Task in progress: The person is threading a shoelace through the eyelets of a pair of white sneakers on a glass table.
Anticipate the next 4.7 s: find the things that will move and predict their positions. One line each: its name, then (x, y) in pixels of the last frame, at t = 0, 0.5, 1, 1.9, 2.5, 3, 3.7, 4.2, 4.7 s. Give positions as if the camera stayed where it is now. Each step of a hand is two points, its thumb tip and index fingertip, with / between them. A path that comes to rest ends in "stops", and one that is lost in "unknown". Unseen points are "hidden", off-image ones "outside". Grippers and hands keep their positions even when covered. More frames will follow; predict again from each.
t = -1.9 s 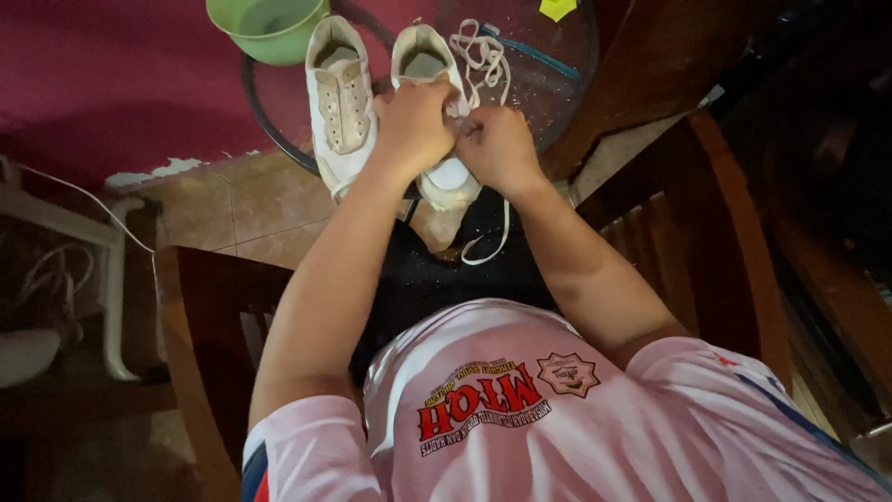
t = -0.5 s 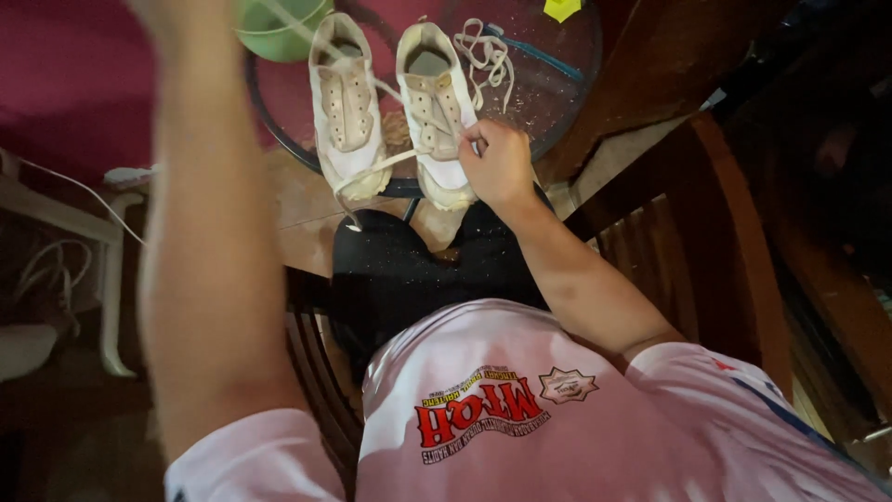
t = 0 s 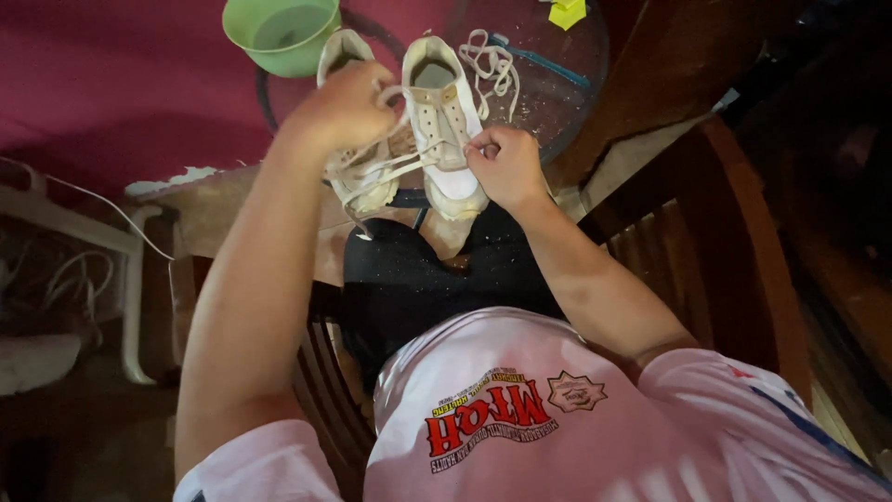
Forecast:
white shoelace: (396, 156) (345, 176) (348, 175) (468, 141) (470, 140) (477, 136) (467, 139) (490, 134) (471, 144)
left hand: (383, 115)/(388, 87) (447, 127)/(439, 130) (460, 134)/(441, 131) (459, 131)/(449, 128) (453, 128)/(449, 125) (458, 133)/(443, 125) (452, 130)/(444, 124) (455, 132)/(442, 126) (447, 129)/(440, 121)
right hand: (471, 151)/(474, 150) (476, 140)/(480, 136) (466, 140)/(471, 142) (478, 137)/(474, 141) (477, 140)/(477, 137) (493, 120)/(490, 116) (484, 129)/(481, 116) (521, 109)/(527, 105) (487, 137)/(489, 134)

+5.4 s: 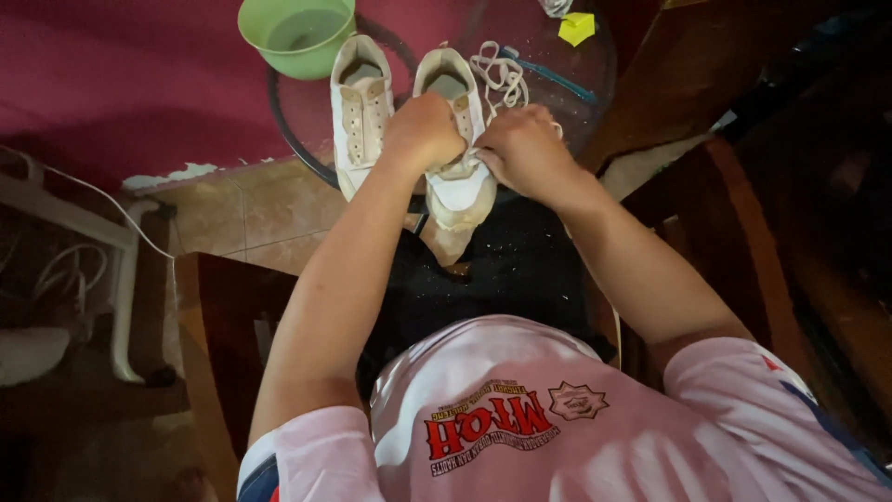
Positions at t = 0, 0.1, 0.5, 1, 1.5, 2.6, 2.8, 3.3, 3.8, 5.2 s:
white shoelace: (471, 158) (471, 157) (533, 121) (471, 154) (473, 152) (484, 146) (462, 149) (449, 156) (441, 156) (441, 159)
left hand: (456, 141)/(445, 131) (453, 140)/(443, 131) (452, 143)/(441, 139) (459, 143)/(447, 135) (465, 145)/(451, 139) (453, 146)/(451, 139) (436, 144)/(448, 136) (424, 153)/(438, 141) (425, 152)/(433, 137) (429, 158)/(427, 151)
right hand: (483, 155)/(482, 145) (482, 153)/(483, 148) (600, 86)/(600, 82) (489, 162)/(477, 144) (486, 148)/(482, 143) (494, 124)/(483, 126) (479, 146)/(465, 136) (462, 157)/(458, 149) (455, 153)/(449, 148) (452, 154)/(439, 138)

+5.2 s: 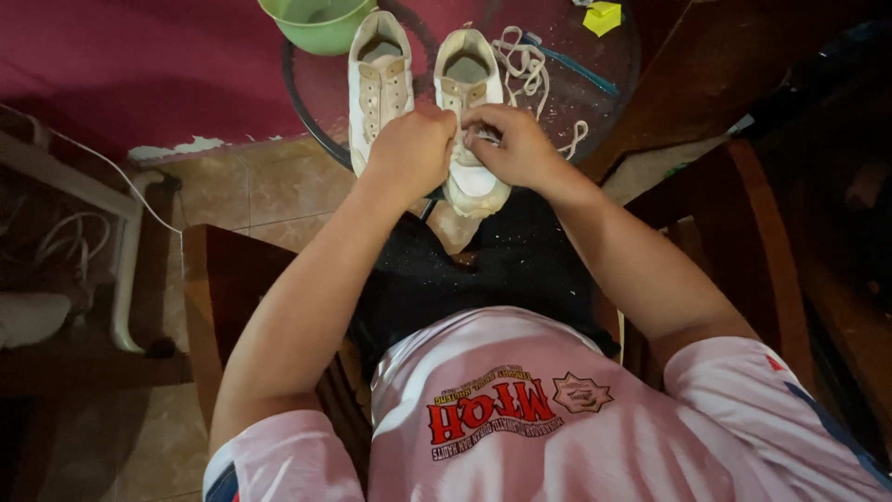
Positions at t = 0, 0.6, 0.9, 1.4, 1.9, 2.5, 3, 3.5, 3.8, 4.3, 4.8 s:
white shoelace: (461, 144) (396, 129) (371, 134) (445, 142) (407, 133) (390, 137) (413, 140) (453, 217) (466, 172) (508, 158) (509, 160)
left hand: (449, 142)/(447, 134) (219, 106)/(217, 98) (164, 119)/(117, 110) (436, 142)/(435, 138) (336, 125)/(332, 117) (281, 130)/(276, 81) (405, 180)/(401, 168) (438, 204)/(463, 189) (402, 176)/(401, 158) (386, 164)/(384, 154) (508, 128)/(506, 86)
right hand: (472, 139)/(461, 122) (493, 125)/(461, 129) (489, 125)/(458, 130) (495, 134)/(457, 122) (495, 130)/(477, 128) (494, 131)/(480, 129) (489, 188)/(491, 186) (443, 252)/(438, 244) (585, 188)/(568, 173) (669, 120)/(664, 104) (519, 104)/(520, 94)

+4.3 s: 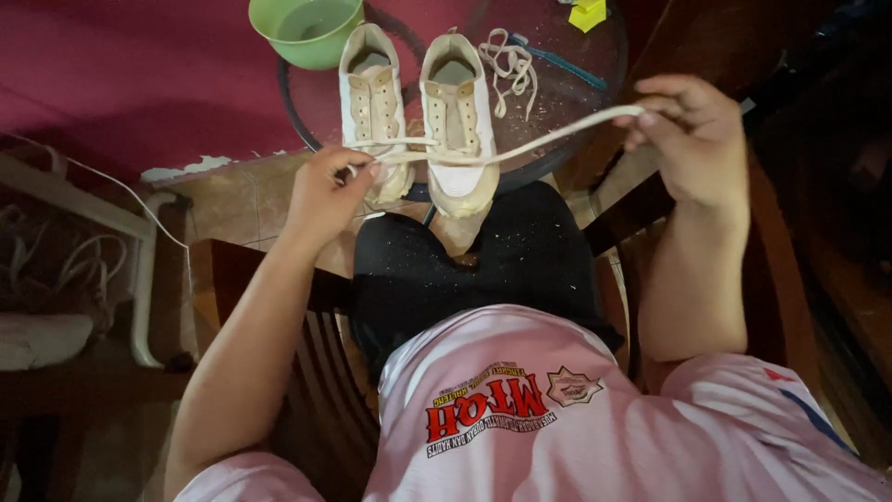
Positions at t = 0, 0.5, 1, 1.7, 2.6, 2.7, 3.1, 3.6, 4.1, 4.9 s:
white shoelace: (491, 158) (488, 159) (468, 147) (483, 152) (484, 153) (482, 153) (483, 153) (481, 160) (481, 163) (472, 141)
left hand: (374, 171)/(372, 162) (483, 129)/(479, 88) (441, 124)/(442, 111) (458, 137)/(457, 135) (459, 140)/(461, 137) (464, 138)/(464, 133) (465, 142)/(464, 136) (463, 146)/(464, 143) (466, 154)/(463, 125) (481, 207)/(469, 161)
right hand: (646, 110)/(639, 94) (493, 105)/(493, 94) (476, 121)/(458, 116) (477, 131)/(471, 124) (480, 132)/(470, 125) (479, 132)/(471, 124) (482, 136)/(470, 115) (485, 145)/(481, 133) (484, 139)/(484, 134) (516, 87)/(512, 91)

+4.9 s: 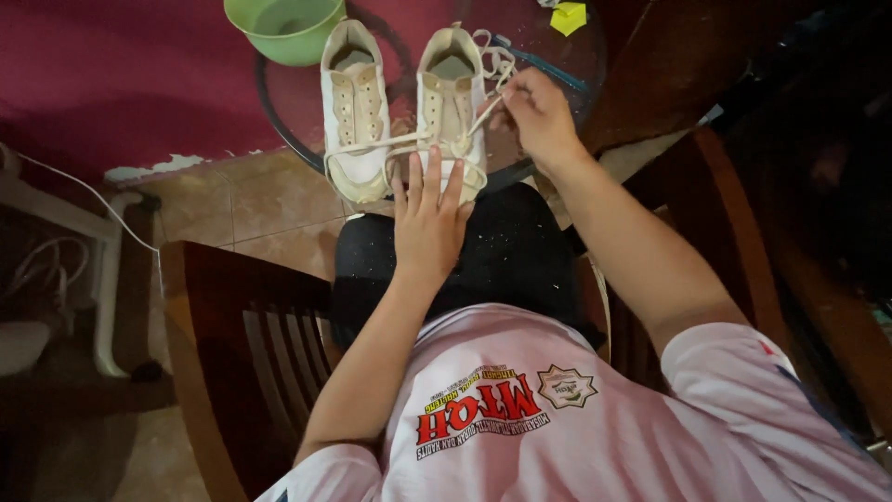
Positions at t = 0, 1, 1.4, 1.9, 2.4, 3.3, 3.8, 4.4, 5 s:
white shoelace: (461, 142) (461, 143) (471, 135) (435, 139) (472, 137) (442, 145) (450, 149) (496, 159) (497, 170)
left hand: (470, 208)/(460, 162) (479, 201)/(445, 189) (479, 201)/(446, 191) (481, 205)/(464, 170) (486, 205)/(473, 171) (428, 136)/(420, 142) (420, 134)/(416, 139) (448, 158)/(451, 139) (454, 140)/(454, 120)
right hand: (506, 89)/(501, 93) (498, 39)/(497, 46) (558, 10)/(561, 1) (496, 138)/(495, 109) (524, 106)/(523, 100) (489, 218)/(464, 181) (490, 211)/(467, 183) (520, 131)/(513, 123) (477, 121)/(476, 112)

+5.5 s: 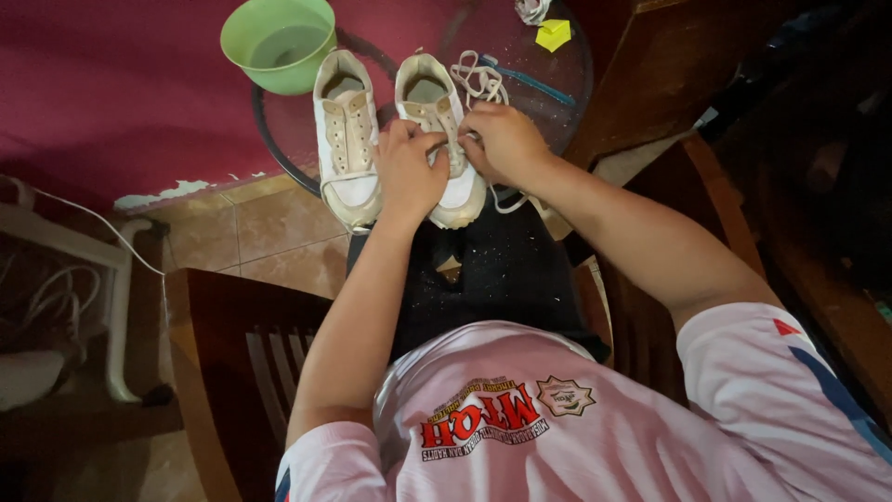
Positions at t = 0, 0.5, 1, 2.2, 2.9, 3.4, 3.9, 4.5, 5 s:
white shoelace: (496, 198) (489, 192) (489, 190) (399, 118) (357, 145) (408, 145) (459, 153) (461, 161) (470, 159)
left hand: (444, 154)/(446, 139) (444, 155)/(444, 145) (439, 151)/(441, 142) (209, 58)/(210, 52) (137, 75)/(129, 70) (394, 188)/(388, 184) (438, 151)/(457, 134) (433, 151)/(456, 129) (438, 159)/(455, 131)
right hand: (463, 144)/(464, 137) (467, 144)/(458, 136) (465, 133)/(435, 118) (492, 155)/(457, 143) (470, 142)/(452, 134) (457, 153)/(462, 148) (467, 150)/(468, 150) (470, 157)/(474, 157) (493, 139)/(485, 147)

